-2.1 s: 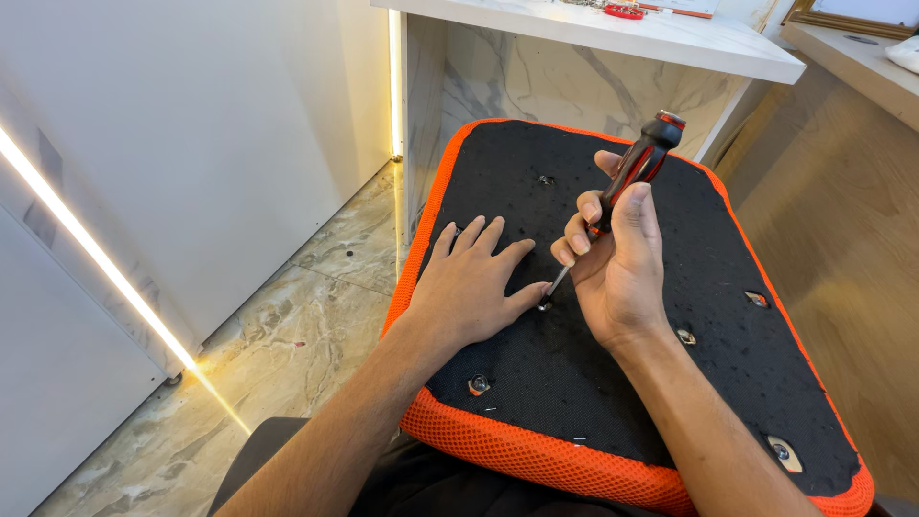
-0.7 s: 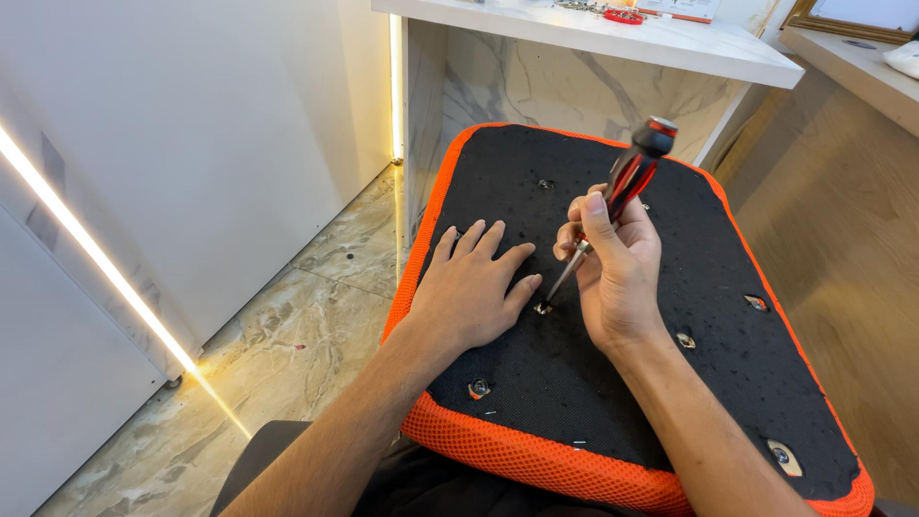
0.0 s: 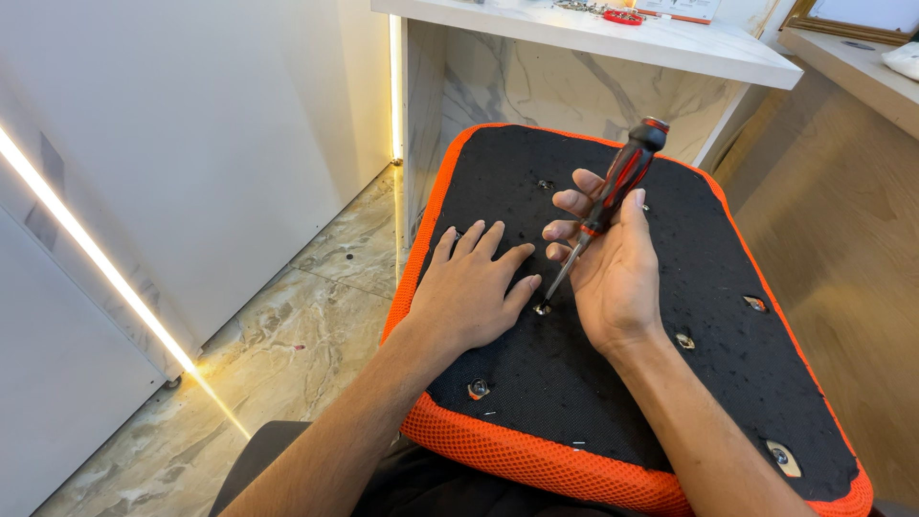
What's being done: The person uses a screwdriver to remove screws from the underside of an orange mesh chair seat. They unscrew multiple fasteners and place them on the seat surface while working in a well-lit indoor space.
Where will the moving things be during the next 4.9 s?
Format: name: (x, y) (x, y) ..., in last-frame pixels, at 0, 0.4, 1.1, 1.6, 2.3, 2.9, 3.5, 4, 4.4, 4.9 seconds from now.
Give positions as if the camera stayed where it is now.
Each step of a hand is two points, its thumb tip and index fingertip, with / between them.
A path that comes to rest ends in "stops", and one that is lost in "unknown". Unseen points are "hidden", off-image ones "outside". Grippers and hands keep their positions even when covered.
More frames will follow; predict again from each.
red and black screwdriver: (610, 197) (622, 199) (590, 190) (606, 196) (606, 194) (591, 193) (590, 196) (601, 193) (613, 195) (623, 203)
right hand: (635, 194)/(582, 182) (628, 192)/(584, 186) (596, 192)/(570, 187) (596, 189)/(577, 191) (636, 197)/(569, 190) (611, 190)/(569, 177) (609, 190)/(571, 186) (615, 188)/(579, 185) (605, 190)/(582, 194) (594, 198)/(576, 189)

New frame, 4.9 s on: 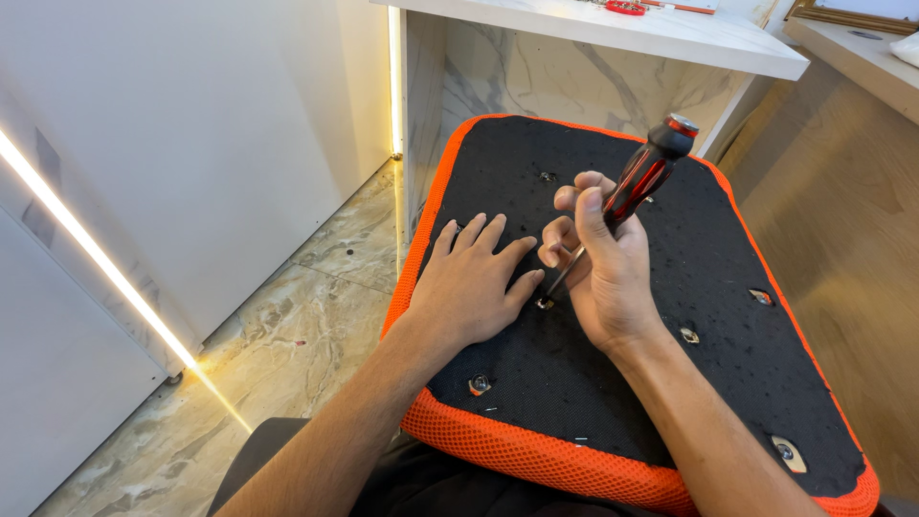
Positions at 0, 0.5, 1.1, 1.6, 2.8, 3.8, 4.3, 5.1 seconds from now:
red and black screwdriver: (625, 197) (600, 189) (593, 186) stops
right hand: (596, 192)/(577, 183) (653, 177)/(574, 159) (612, 178)/(570, 172) (604, 187)/(575, 178) (624, 182)/(573, 172) (598, 189)/(572, 179) (601, 184)/(575, 176) (620, 183)/(563, 179)

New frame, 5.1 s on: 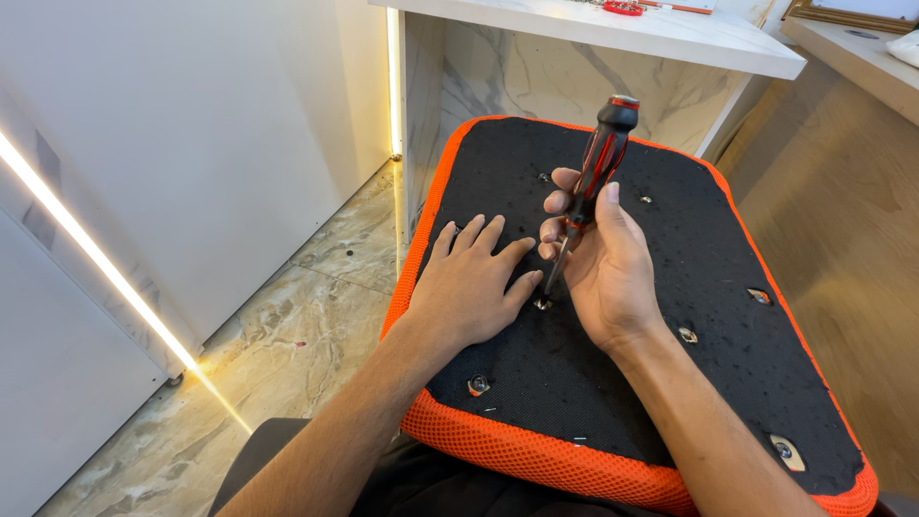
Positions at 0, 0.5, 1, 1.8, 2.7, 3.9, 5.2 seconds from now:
red and black screwdriver: (589, 187) (580, 186) (590, 186) (608, 191) (623, 196) (624, 194) (703, 216)
left hand: (536, 279)/(524, 239) (536, 279)/(524, 238) (536, 278)/(524, 239) (536, 279)/(524, 240) (536, 277)/(524, 238) (542, 292)/(526, 244) (539, 304)/(530, 295)
right hand: (617, 183)/(560, 179) (607, 184)/(552, 182) (609, 183)/(562, 179) (640, 187)/(572, 176) (608, 186)/(586, 180) (656, 185)/(590, 171) (695, 194)/(686, 213)

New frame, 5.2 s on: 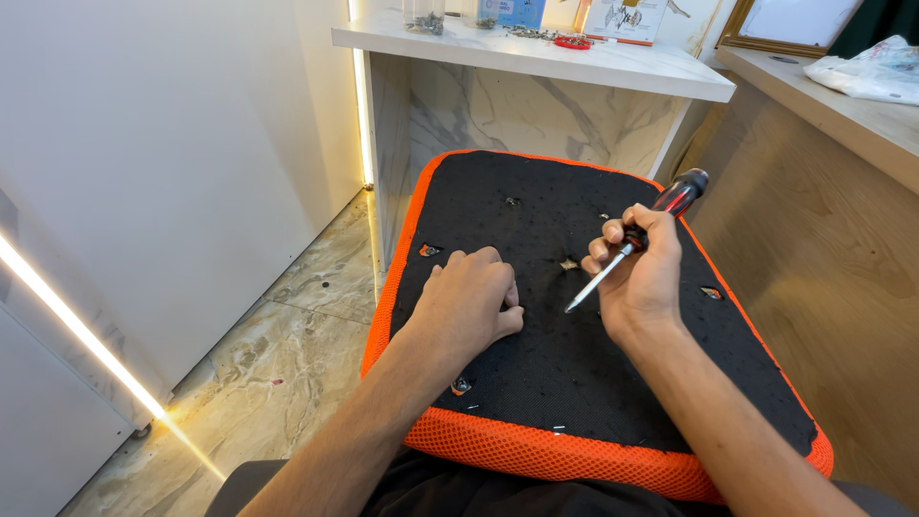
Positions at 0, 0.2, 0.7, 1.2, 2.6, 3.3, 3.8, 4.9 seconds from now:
red and black screwdriver: (649, 227) (688, 233) (706, 276) (699, 269) (796, 278) (775, 290) (771, 285) (794, 285)
orange mesh chair seat: (572, 304) (572, 304) (572, 304) (572, 304) (574, 303) (568, 303) (566, 301) (551, 299)
left hand: (512, 316)/(503, 309) (514, 317)/(496, 295) (513, 300)/(497, 295) (525, 294)/(514, 287) (524, 306)/(497, 245) (514, 309)/(494, 251) (518, 307)/(498, 266) (727, 330)/(708, 302)
right hand: (640, 208)/(634, 225) (680, 213)/(671, 227) (709, 255)/(704, 268) (709, 244)/(690, 259) (819, 264)/(787, 275) (784, 266)/(769, 283) (793, 259)/(763, 275) (808, 274)/(779, 270)

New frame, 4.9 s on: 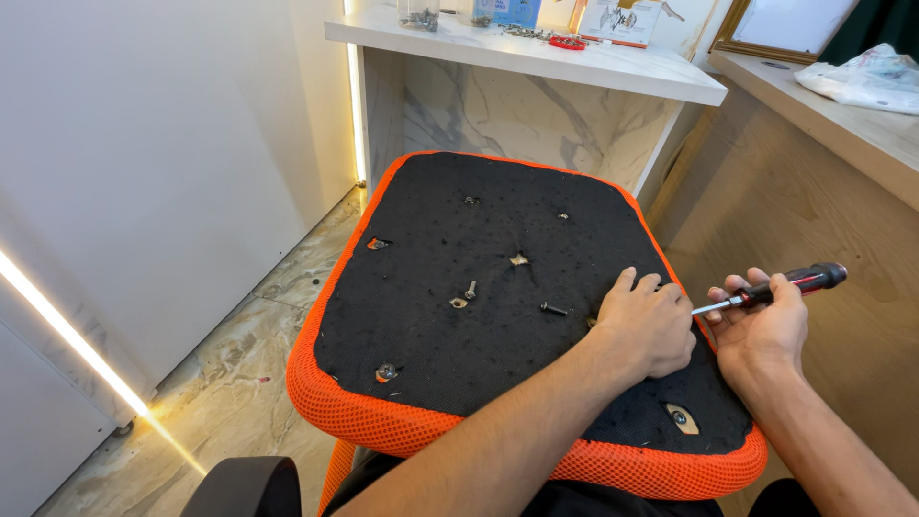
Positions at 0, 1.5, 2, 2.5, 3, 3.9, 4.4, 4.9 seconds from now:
red and black screwdriver: (768, 292) (775, 248) (723, 208) (728, 213) (717, 207) (731, 212) (741, 214) (739, 211)
left hand: (692, 334)/(676, 305) (687, 331)/(656, 301) (688, 329)/(656, 298) stops
right hand: (782, 280)/(754, 275) (753, 243)/(778, 223) (723, 194)/(720, 191) (745, 194)/(730, 200) (751, 151)/(728, 156) (795, 175)/(748, 184) (809, 186)/(754, 193) (812, 181)/(741, 187)

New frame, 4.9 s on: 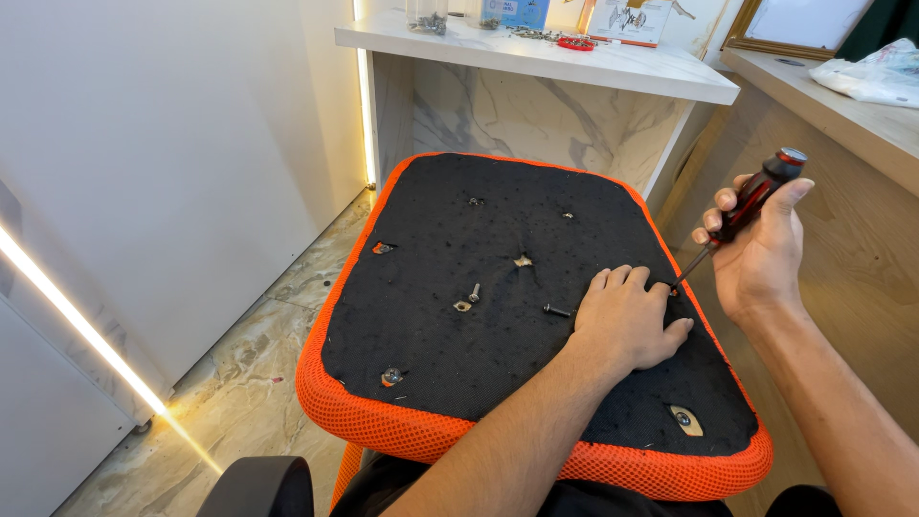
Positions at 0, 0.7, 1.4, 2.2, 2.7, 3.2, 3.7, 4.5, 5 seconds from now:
red and black screwdriver: (741, 213) (740, 214) (739, 212) (726, 213) (723, 211) (723, 212) (729, 209) (721, 206) (714, 207)
left hand: (689, 327)/(658, 296) (692, 332)/(662, 301) (688, 331)/(662, 294) (699, 345)/(672, 311) (701, 345)/(670, 315) (689, 340)/(661, 321) (691, 335)/(661, 301) stops
right hand: (815, 181)/(743, 188) (793, 184)/(762, 190) (801, 179)/(742, 181) (794, 175)/(722, 186) (795, 172)/(724, 183) (780, 172)/(731, 185) (800, 169)/(721, 188) (782, 165)/(713, 177) (752, 164)/(725, 181)

